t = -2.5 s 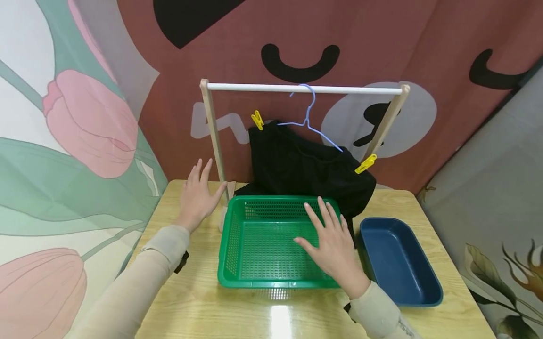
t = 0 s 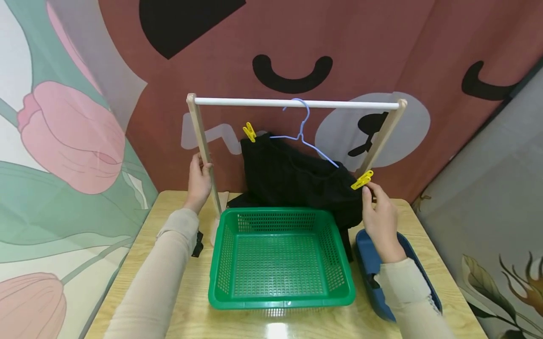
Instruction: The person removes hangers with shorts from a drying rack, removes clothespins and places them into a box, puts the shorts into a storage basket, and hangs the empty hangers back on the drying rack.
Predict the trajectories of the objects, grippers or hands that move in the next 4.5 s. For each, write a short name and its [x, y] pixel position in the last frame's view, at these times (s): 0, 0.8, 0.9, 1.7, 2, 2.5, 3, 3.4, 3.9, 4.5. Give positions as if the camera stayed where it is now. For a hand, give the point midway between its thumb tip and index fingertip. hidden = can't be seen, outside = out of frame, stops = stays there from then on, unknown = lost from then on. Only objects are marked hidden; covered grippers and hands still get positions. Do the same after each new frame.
black shorts: [303, 184] [304, 185] [304, 185] [313, 180] [314, 183] [309, 201] [304, 213] [297, 220] [295, 226] [287, 228]
light blue wire hanger: [301, 137] [301, 136] [299, 136] [311, 115] [314, 117] [306, 151] [303, 172] [294, 182] [290, 186] [278, 190]
yellow clothespin: [362, 180] [368, 171] [370, 168] [393, 149] [402, 153] [393, 182] [387, 198] [377, 202] [372, 206] [362, 204]
yellow clothespin: [249, 133] [249, 138] [249, 141] [249, 126] [241, 128] [229, 162] [226, 183] [220, 195] [217, 201] [205, 208]
left hand: [210, 157] [210, 156] [210, 156] [211, 155] [210, 155] [203, 163] [203, 182] [210, 198] [221, 212] [209, 222]
right hand: [368, 186] [371, 181] [373, 177] [394, 159] [404, 164] [395, 195] [392, 207] [382, 213] [375, 217] [367, 216]

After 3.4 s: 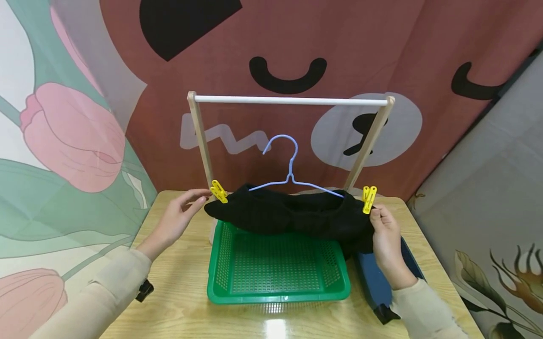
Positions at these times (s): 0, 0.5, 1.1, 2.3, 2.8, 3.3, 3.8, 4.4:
black shorts: [293, 217] [291, 222] [283, 224] [282, 220] stops
light blue wire hanger: [290, 180] [286, 183] [274, 187] [262, 184] [262, 186] [264, 189] [261, 185] [261, 184]
yellow clothespin: [369, 199] [364, 202] [354, 201] [344, 191] [343, 191] [347, 189] [366, 187] [384, 219]
yellow clothespin: [219, 192] [216, 198] [204, 205] [195, 212] stops
left hand: [209, 195] [220, 209] [208, 219] [201, 225] stops
right hand: [373, 208] [367, 212] [359, 212] [347, 191] [347, 191] [351, 190] [367, 187] [383, 217]

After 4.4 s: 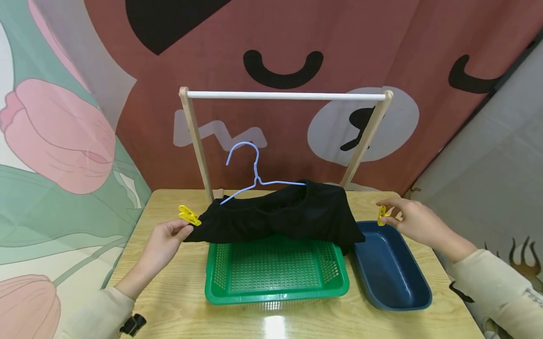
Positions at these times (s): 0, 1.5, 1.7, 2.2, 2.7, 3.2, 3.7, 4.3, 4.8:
black shorts: [279, 218] [281, 220] [280, 219] [280, 219] [281, 219] [281, 218] [281, 218] [280, 220] [266, 225]
yellow clothespin: [383, 216] [385, 263] [385, 269] [382, 273] stops
right hand: [381, 213] [383, 262] [383, 267] [383, 270] [373, 255] [366, 232] [342, 214] [294, 204] [257, 202]

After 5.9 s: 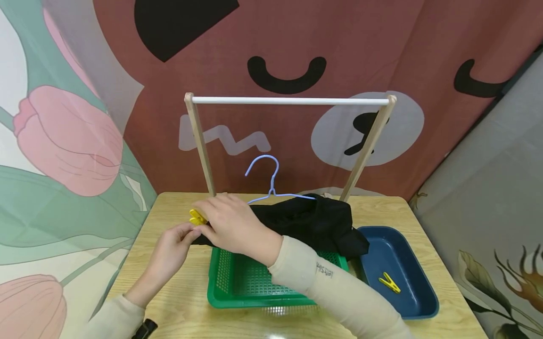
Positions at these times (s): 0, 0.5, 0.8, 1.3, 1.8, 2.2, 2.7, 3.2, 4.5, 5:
yellow clothespin: [197, 218] [195, 220] [190, 226] [187, 230] [202, 247] [225, 265] [282, 270] [314, 271] [367, 280] [385, 273]
left hand: [203, 232] [203, 233] [195, 235] [193, 241] [198, 233] stops
right hand: [197, 217] [194, 224] [193, 227] [194, 228] [206, 241] [223, 260] [276, 271] [309, 275] [365, 284] [381, 279]

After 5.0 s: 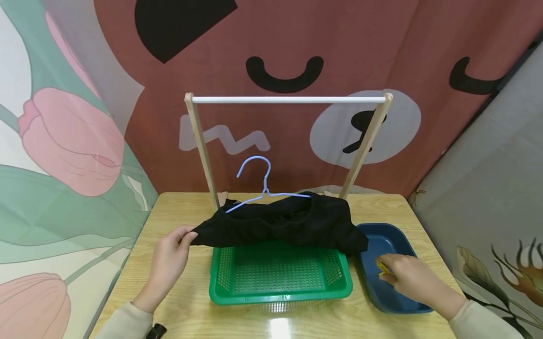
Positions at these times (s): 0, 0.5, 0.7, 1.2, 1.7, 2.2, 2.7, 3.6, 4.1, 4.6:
yellow clothespin: [384, 268] [396, 264] [397, 265] [395, 271] [395, 274] stops
right hand: [380, 275] [393, 269] [394, 268] [395, 272] [395, 278] [395, 275] [392, 258] [374, 212] [349, 198] [341, 204]

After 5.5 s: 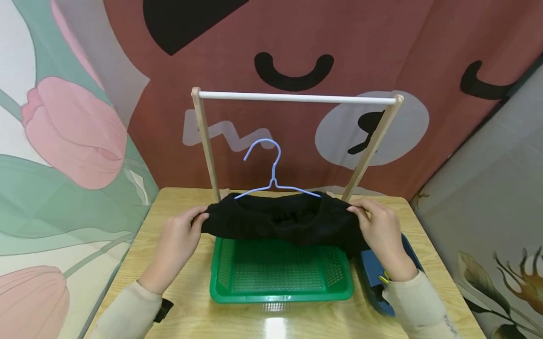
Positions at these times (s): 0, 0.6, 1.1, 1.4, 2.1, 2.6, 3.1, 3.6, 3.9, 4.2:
light blue wire hanger: [274, 184] [269, 188] [259, 192] [253, 193] [250, 195] [256, 199] [253, 197] stops
left hand: [209, 213] [221, 205] [211, 205] [207, 211] [204, 214] [211, 217] [208, 216] [213, 218] stops
right hand: [353, 208] [349, 213] [354, 213] [366, 212] [370, 216] [355, 207] [345, 211] [358, 211] [364, 211] [363, 214]

